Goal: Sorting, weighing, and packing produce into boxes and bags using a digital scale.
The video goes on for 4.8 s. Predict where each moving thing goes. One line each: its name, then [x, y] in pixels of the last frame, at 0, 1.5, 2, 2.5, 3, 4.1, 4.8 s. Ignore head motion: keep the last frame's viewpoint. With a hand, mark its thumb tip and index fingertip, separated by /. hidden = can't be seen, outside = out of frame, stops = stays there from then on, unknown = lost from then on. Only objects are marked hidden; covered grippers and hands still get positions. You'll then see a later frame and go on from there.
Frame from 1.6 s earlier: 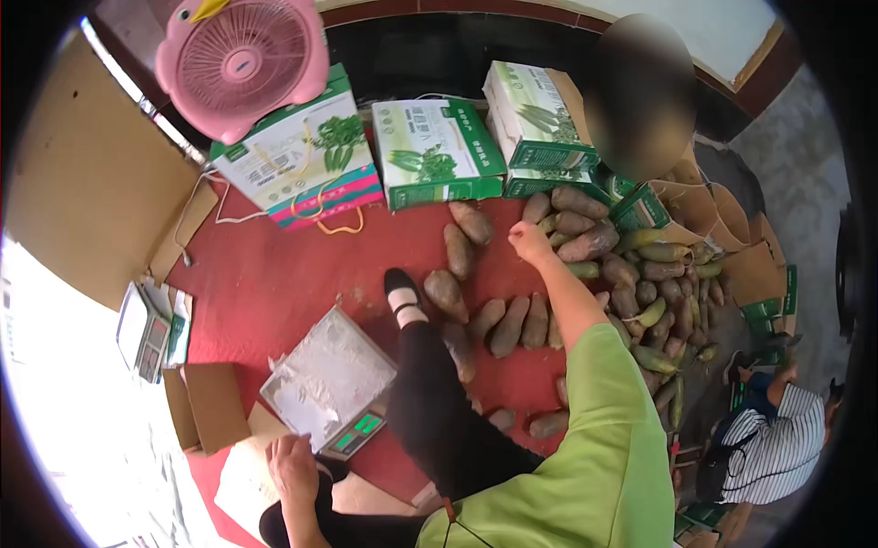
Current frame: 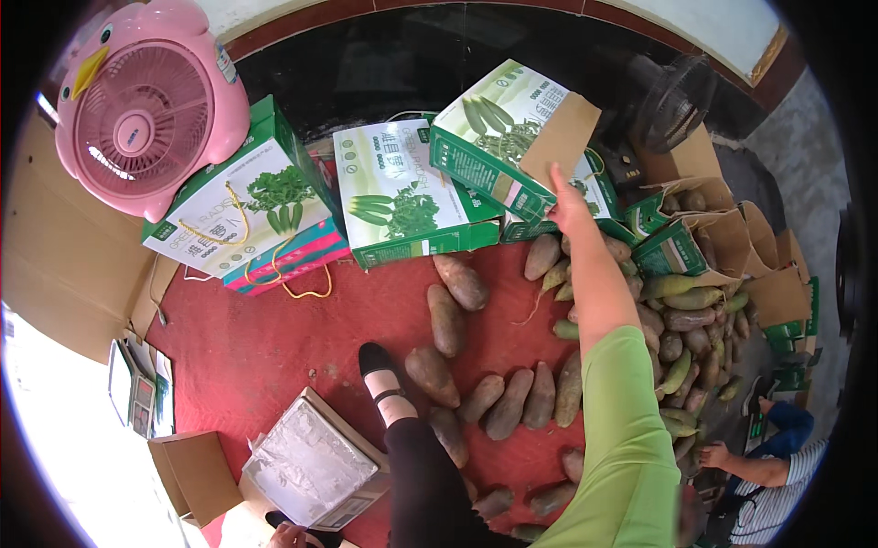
green printed cardboard box with yellow handles: [510, 140] outside [296, 536] [283, 527] [262, 510] [280, 517] [273, 534]
thick green radish: hidden hidden hidden hidden [534, 528] hidden [544, 488]
left hand: [302, 534]/[303, 531] outside/[272, 544] outside/[302, 547] outside outside/[269, 537] outside outside
right hand: [552, 164]/[546, 177] [377, 546]/[373, 526] [561, 450]/[563, 434] [586, 502]/[587, 494] [569, 540]/[574, 533] [527, 527]/[528, 523] [560, 523]/[601, 499]

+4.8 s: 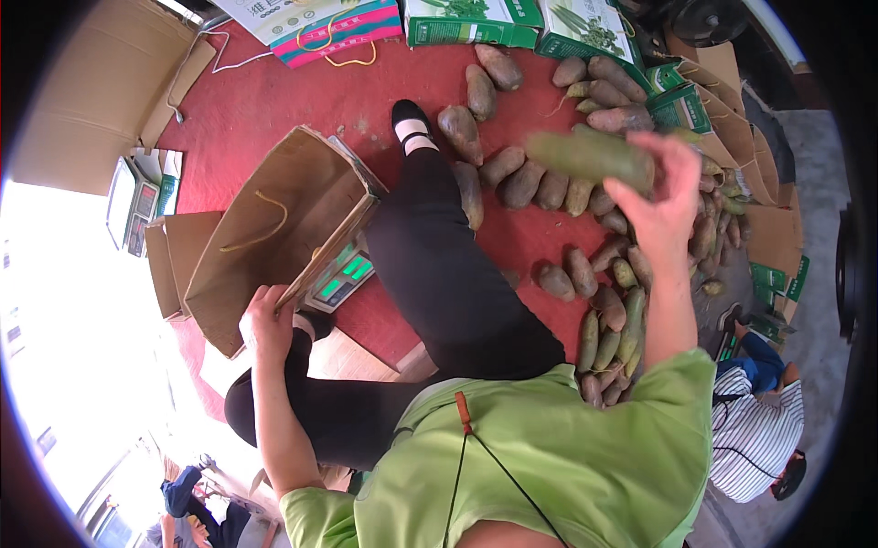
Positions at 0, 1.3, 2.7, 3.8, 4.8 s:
green printed cardboard box with yellow handles: [281, 236] [283, 238] [264, 227] [271, 231] [288, 232]
reddish-brown radish: hidden hidden [608, 305] [578, 310] [584, 318]
left hand: [291, 298]/[288, 293] [287, 301]/[284, 290] [276, 300]/[265, 295] [278, 303]/[271, 301] [284, 303]/[281, 291]
right hand: [611, 185]/[648, 139] [485, 165]/[483, 152] [615, 302]/[628, 300] [575, 302]/[600, 312] [576, 314]/[606, 310]

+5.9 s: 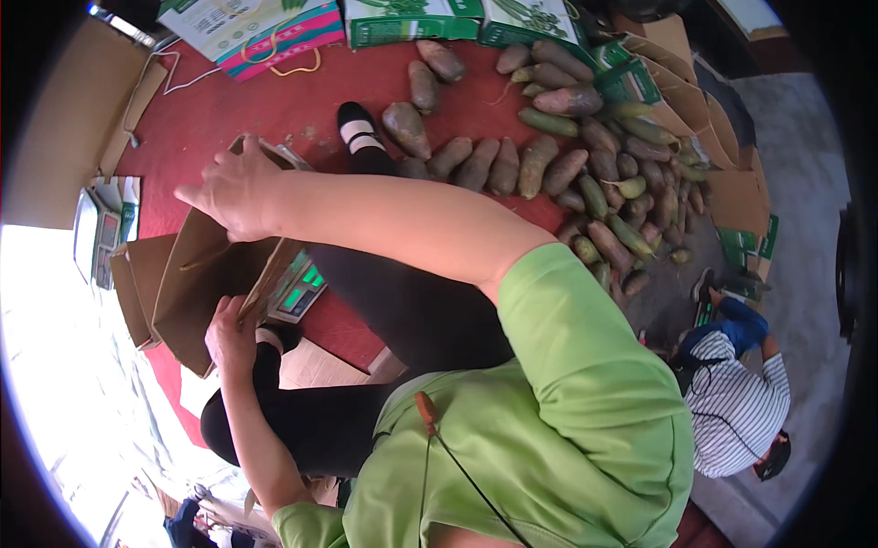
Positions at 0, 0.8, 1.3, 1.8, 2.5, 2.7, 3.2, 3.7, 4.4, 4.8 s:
green printed cardboard box with yellow handles: [219, 274] [214, 244] [208, 235] [210, 226] [199, 217] [194, 218] [192, 215] [194, 217] [203, 224] [223, 250]
small pale green radish: [540, 364] [540, 364] [540, 364] [540, 364] [540, 364] [540, 364] hidden hidden hidden [538, 260]
dark purple radish: [509, 326] [509, 326] [509, 326] [509, 326] [509, 326] [502, 317] [463, 309] stops
left hand: [251, 315]/[247, 303] [234, 313]/[226, 306] [236, 311]/[226, 311] [240, 311]/[230, 308] [225, 317]/[215, 305] [225, 318]/[213, 305] [222, 321]/[210, 304] [224, 320]/[213, 307] [234, 316]/[224, 308] [244, 322]/[237, 314]
right hand: [232, 225]/[196, 188] [564, 320]/[565, 311] [510, 378]/[513, 373] [485, 366]/[481, 365] [514, 347]/[513, 339] [496, 336]/[495, 322] [527, 341]/[522, 334] [523, 345]/[521, 342] [536, 341]/[535, 341] [551, 249]/[548, 243]

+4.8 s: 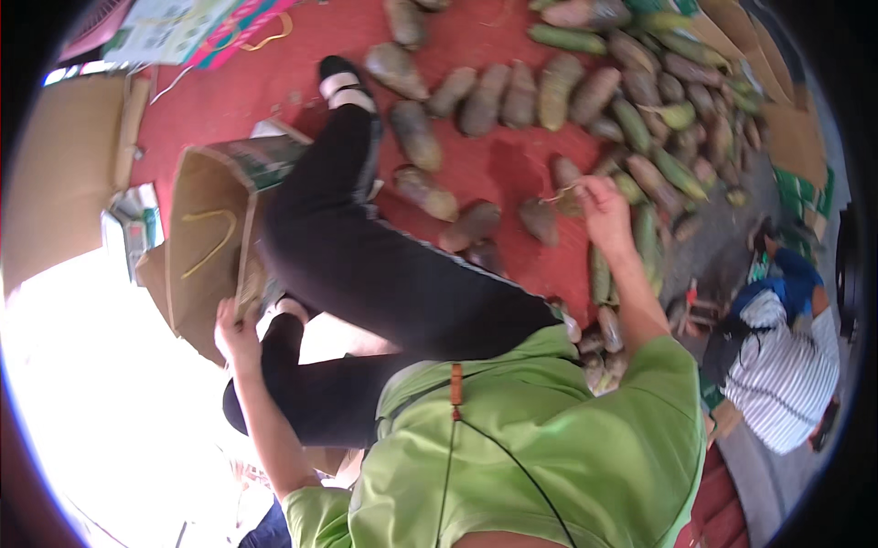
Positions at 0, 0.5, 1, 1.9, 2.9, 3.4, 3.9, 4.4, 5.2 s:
green printed cardboard box with yellow handles: [219, 244] [221, 261] [220, 248] [215, 242] [222, 247] [219, 252] [226, 253] [225, 248] [218, 247]
small pale green radish: [569, 203] [177, 160] hidden hidden [264, 221] [264, 221] hidden hidden hidden
short green radish: [619, 274] [619, 274] [619, 274] hidden [612, 205] [255, 83] [221, 272] [233, 255] hidden
left hand: [252, 308]/[244, 301] [254, 303]/[247, 297] [245, 299]/[235, 291] [246, 303]/[241, 303] [262, 301]/[256, 295] [261, 298]/[257, 291] [262, 297]/[257, 289] [253, 297]/[244, 289] [247, 301]/[236, 297]
right hand: [580, 192]/[575, 185] [130, 153]/[129, 151] [486, 114]/[470, 108] [600, 247]/[593, 236] [639, 193]/[635, 192] [227, 52]/[182, 58] [154, 268]/[149, 264] [536, 83]/[525, 71] [577, 238]/[576, 233]

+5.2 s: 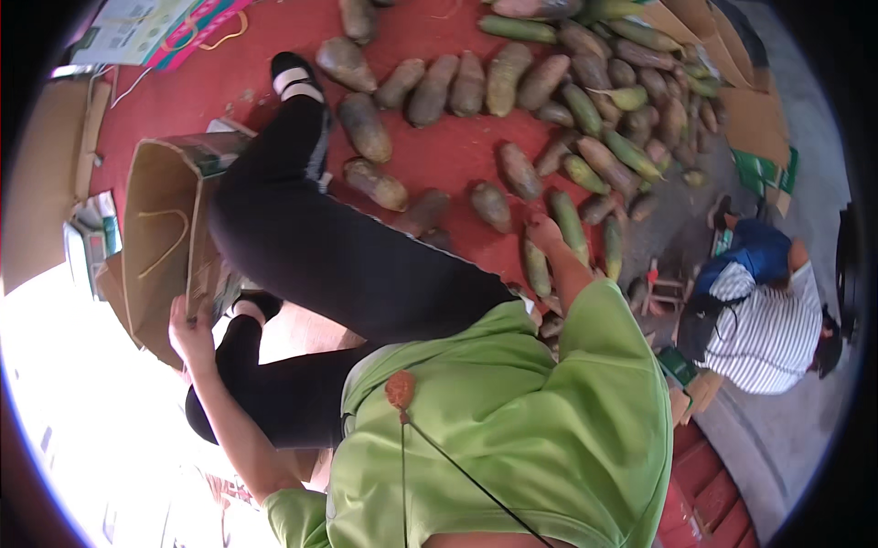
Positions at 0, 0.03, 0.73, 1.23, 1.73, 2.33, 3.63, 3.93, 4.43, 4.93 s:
slender green radish: [538, 269] [538, 269] [528, 230] [517, 194] [30, 347] hidden hidden hidden hidden hidden
left hand: [202, 301]/[190, 298] [205, 299]/[193, 295] [213, 299]/[205, 292] [211, 320]/[208, 317] [207, 317]/[209, 312] [208, 310]/[208, 302] [180, 316]/[171, 302] [165, 324]/[160, 311] [161, 332]/[157, 322] [174, 320]/[165, 312]
right hand: [531, 226]/[530, 221] [530, 226]/[529, 220] [545, 233]/[546, 232] [556, 174]/[550, 168] unknown

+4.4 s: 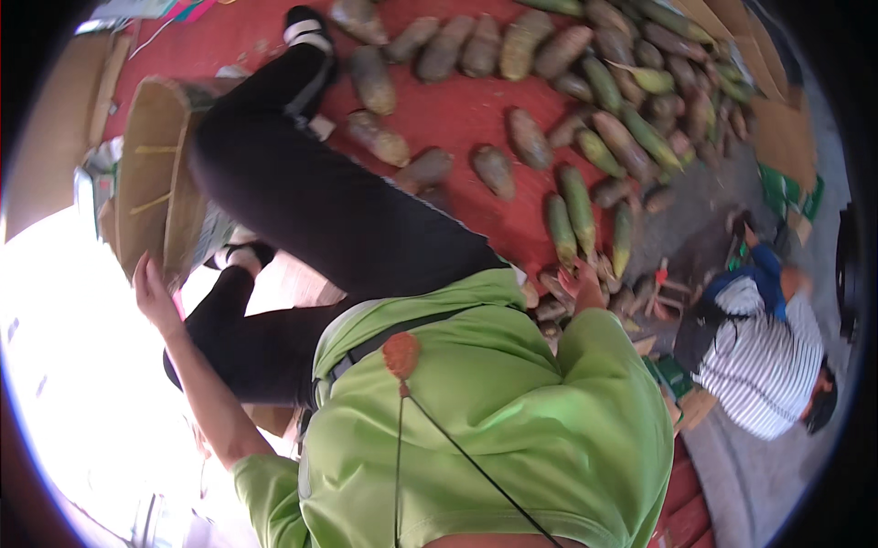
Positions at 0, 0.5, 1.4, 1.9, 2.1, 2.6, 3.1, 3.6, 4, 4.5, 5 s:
green printed cardboard box with yellow handles: [165, 181] [167, 184] [151, 204] [150, 205] [151, 212] [158, 206] [162, 204] [169, 181] [174, 180] [165, 182] [164, 183]
large long green radish: [578, 208] [578, 208] [561, 92] [43, 171] [119, 203] [199, 190] [199, 190] [199, 190] hidden hidden hidden
left hand: [149, 264]/[148, 254] [161, 251]/[153, 243] [173, 263]/[171, 257] [171, 263]/[167, 254] [174, 267]/[170, 257] [176, 259]/[167, 248] [173, 262]/[164, 252] [178, 249]/[169, 238] [170, 251]/[165, 239] [153, 256]/[153, 246] [147, 268]/[148, 259]
right hand: [573, 256]/[571, 262] [605, 252]/[600, 256] [634, 72]/[647, 60] unknown

